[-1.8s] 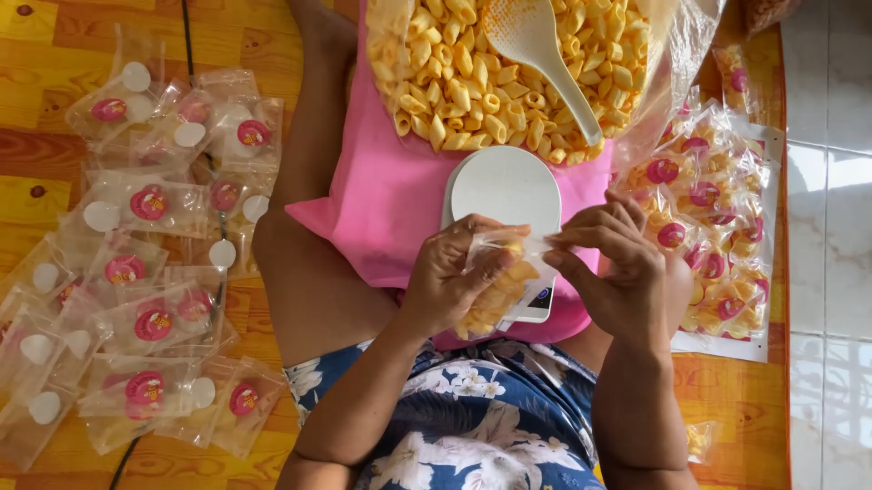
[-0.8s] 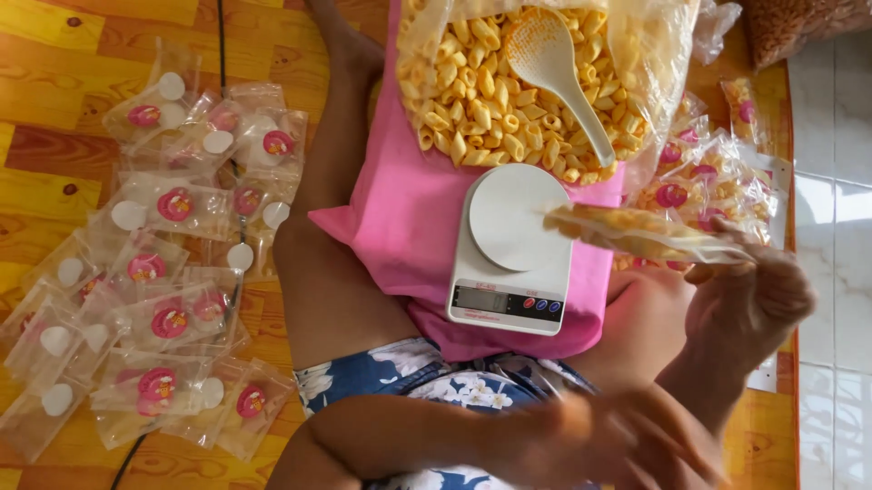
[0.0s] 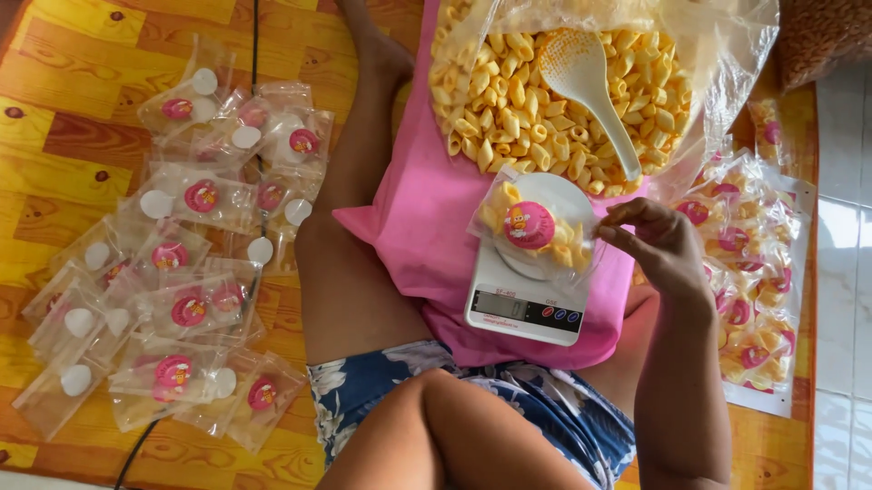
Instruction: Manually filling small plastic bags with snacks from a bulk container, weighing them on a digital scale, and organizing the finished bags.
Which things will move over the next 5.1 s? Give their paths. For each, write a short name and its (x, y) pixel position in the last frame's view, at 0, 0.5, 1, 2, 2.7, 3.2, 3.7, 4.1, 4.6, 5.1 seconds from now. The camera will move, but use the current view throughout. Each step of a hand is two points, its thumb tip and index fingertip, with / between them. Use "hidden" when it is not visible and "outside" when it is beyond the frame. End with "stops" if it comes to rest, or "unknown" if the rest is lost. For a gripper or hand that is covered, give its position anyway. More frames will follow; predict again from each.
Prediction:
filled snack pouch with pink label: (534, 227) (534, 225) (534, 225) (534, 225) (689, 240) (702, 204) hidden hidden hidden hidden
clear zip pouch with pink label: (225, 299) (225, 299) (225, 299) (225, 299) (225, 299) (225, 299) (225, 299) (224, 316) (196, 316) (490, 292)
left hand: (822, 438)/(796, 325) (461, 250)/(453, 229) (410, 225)/(392, 204) (294, 245)/(311, 250) (292, 288)/(275, 281) (299, 313)/(289, 299) (262, 314)/(257, 305) (254, 326)/(228, 311) (196, 318)/(193, 321) (435, 279)/(415, 271)
right hand: (595, 237)/(604, 225) (618, 228)/(619, 205) (654, 233)/(643, 239) (628, 248)/(593, 252) (774, 278)/(782, 292) (733, 215)/(728, 213) (702, 244)/(723, 226) (701, 258)/(734, 236) (710, 277)/(742, 257) (520, 342)/(551, 266)

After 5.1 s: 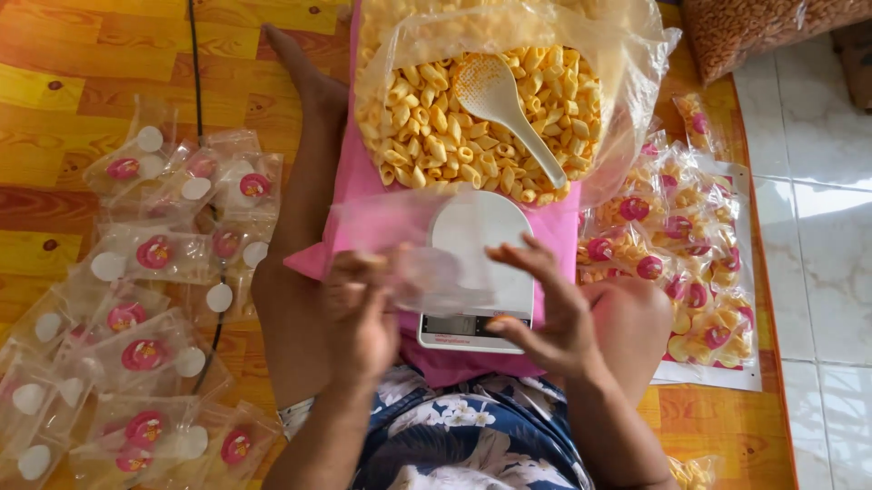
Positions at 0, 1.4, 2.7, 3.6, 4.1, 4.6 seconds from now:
clear zip pouch with pink label: (416, 256) (464, 331) (421, 288) (383, 237) stops
white plastic rice paddle: (504, 106) (504, 106) (504, 106) (463, 160) (463, 161) (512, 128)
left hand: (394, 272)/(374, 267) (470, 360)/(498, 286) (443, 313)/(443, 259) (419, 277)/(421, 239) (415, 273)/(414, 236) (415, 277)/(407, 232)
right hand: (481, 323)/(502, 247) (485, 336)/(485, 318) (535, 183)/(548, 146) (507, 154)/(506, 154) (514, 140)/(510, 158) (552, 105)/(550, 121)

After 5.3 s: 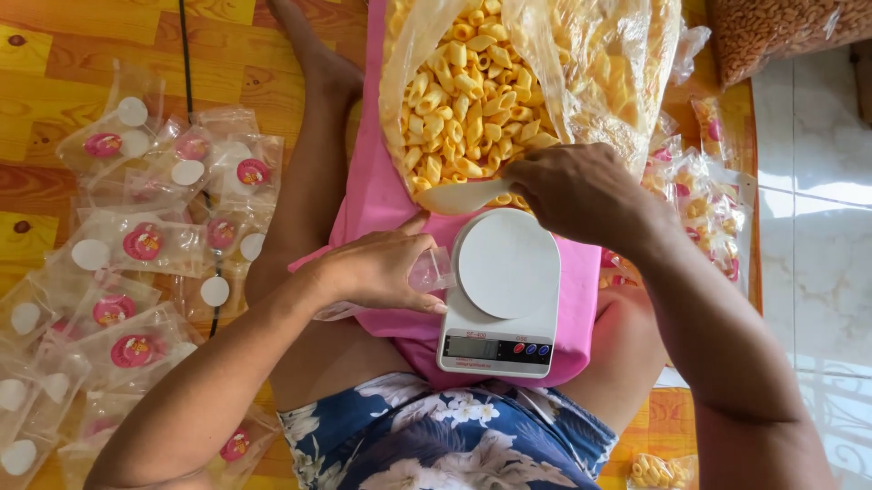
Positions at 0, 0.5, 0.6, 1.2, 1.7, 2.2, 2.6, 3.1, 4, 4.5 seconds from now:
clear zip pouch with pink label: (409, 279) (411, 279) (411, 277) (412, 279) (409, 267) (466, 208) (462, 191) (460, 186) (463, 182) (455, 183)
white plastic rice paddle: (471, 196) (540, 158) (551, 165) (583, 218) (583, 206) (591, 216) (581, 201) (584, 205) (577, 194) (559, 225)
left hand: (434, 311)/(424, 259) (437, 313)/(427, 262) (434, 315)/(427, 260) (436, 320)/(421, 257) (440, 308)/(441, 236) (501, 256)/(495, 156) (495, 233)/(485, 140) (480, 214)/(477, 143) (495, 214)/(485, 138) (481, 206)/(460, 137)
right hand: (513, 184)/(516, 193) (591, 168)/(589, 168) (614, 174)/(598, 162) (644, 235)/(628, 214) (618, 229)/(600, 218) (626, 244)/(619, 234) (616, 229)/(609, 217) (630, 229)/(616, 217) (651, 205)/(641, 195) (631, 229)/(629, 225)

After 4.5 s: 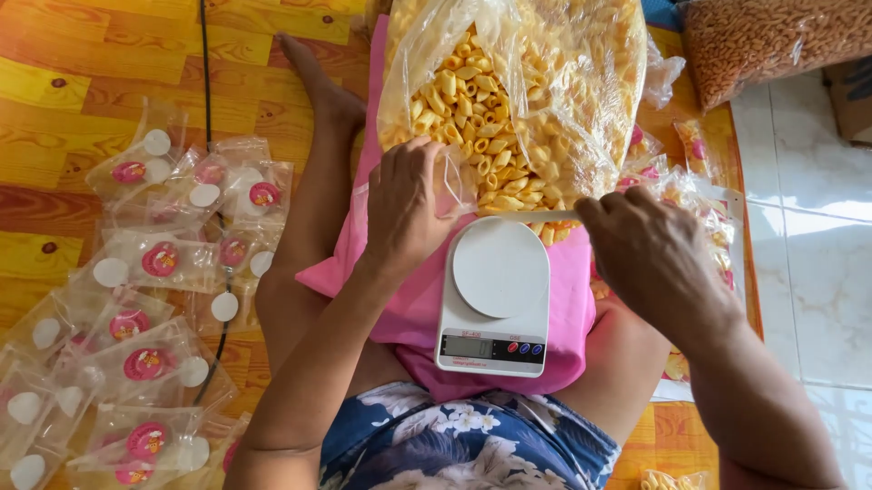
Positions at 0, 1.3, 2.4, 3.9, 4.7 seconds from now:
white plastic rice paddle: (533, 216) (535, 178) (530, 205) (529, 198) (520, 165)
right hand: (598, 218)/(596, 215) (572, 203)/(565, 193) (597, 219)/(578, 217) (583, 212)/(576, 203) (591, 164)/(580, 160)

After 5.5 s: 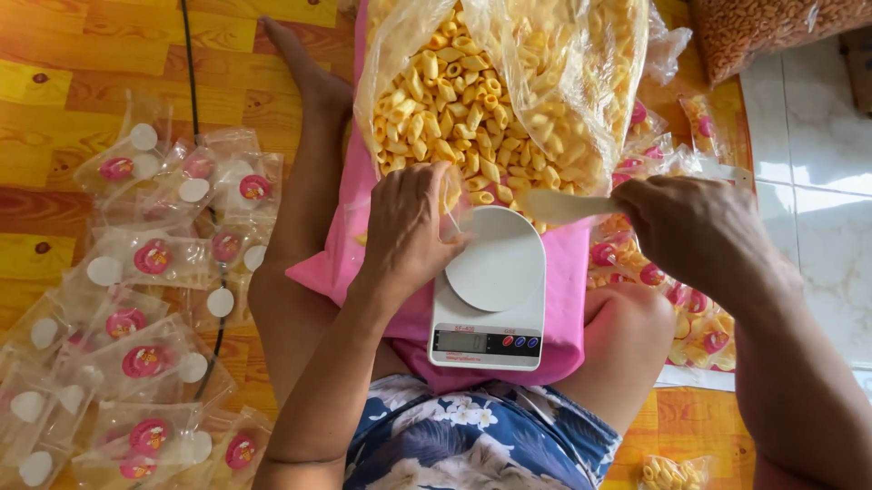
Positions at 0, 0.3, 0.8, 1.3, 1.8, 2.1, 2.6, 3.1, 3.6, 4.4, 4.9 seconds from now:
white plastic rice paddle: (567, 206) (557, 157) (547, 156) (576, 176) (595, 211) (553, 177) (552, 181) (539, 178) (548, 189) (523, 197) (514, 188)
left hand: (466, 234)/(447, 163) (458, 235)/(439, 166) (455, 237)/(436, 169) (458, 241)/(438, 172) (457, 241)/(437, 173) (456, 240)/(436, 170) (460, 230)/(429, 162) (474, 232)/(442, 159) (480, 229)/(448, 154) (476, 217)/(447, 145) (489, 208)/(453, 148)
right hand: (629, 196)/(624, 200) (613, 147)/(611, 149) (603, 148)/(599, 145) (641, 159)/(631, 166) (648, 193)/(654, 196) (613, 163)/(607, 157) (595, 190)/(590, 184) (571, 203)/(566, 198) (580, 219)/(581, 212) (573, 235)/(571, 214) (573, 225)/(563, 202)

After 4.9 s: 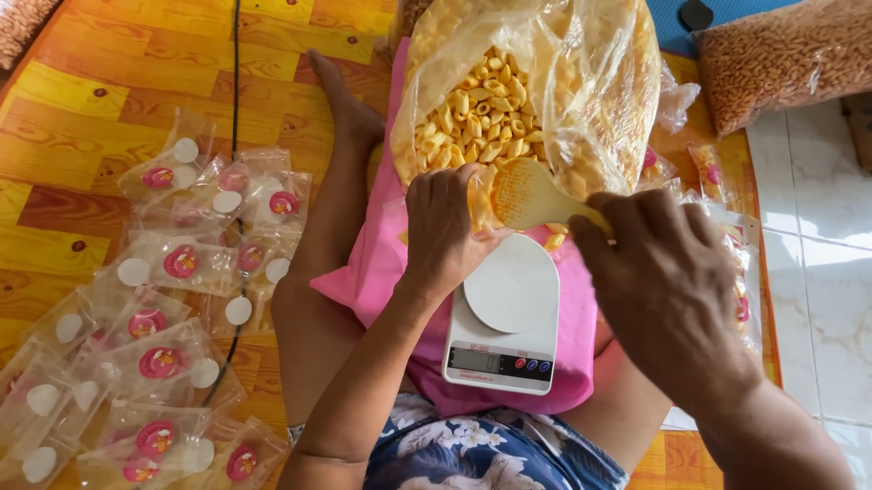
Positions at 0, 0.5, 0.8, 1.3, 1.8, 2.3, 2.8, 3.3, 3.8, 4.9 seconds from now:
clear zip pouch with pink label: (467, 206) (456, 202) (446, 205) (447, 213) (455, 205) (459, 202) (455, 207) (446, 244) (457, 275) (426, 277)
white plastic rice paddle: (540, 199) (575, 185) (529, 205) (526, 180) (545, 189) (541, 207) (551, 181) (520, 189) (505, 183) (557, 175)
left hand: (511, 224)/(483, 166) (485, 222)/(455, 162) (470, 215)/(449, 178) (474, 223)/(450, 185) (491, 231)/(458, 165) (490, 230)/(470, 163) (493, 227)/(457, 162) (474, 271)/(488, 184) (487, 264)/(514, 226) (452, 272)/(465, 222)
right hand: (592, 234)/(583, 213) (632, 200)/(626, 198) (584, 215)/(579, 222) (555, 201)/(552, 201) (588, 217)/(584, 212) (593, 249)/(586, 221) (611, 201)/(602, 199) (533, 217)/(538, 188) (489, 276)/(502, 259) (590, 197)/(589, 189)

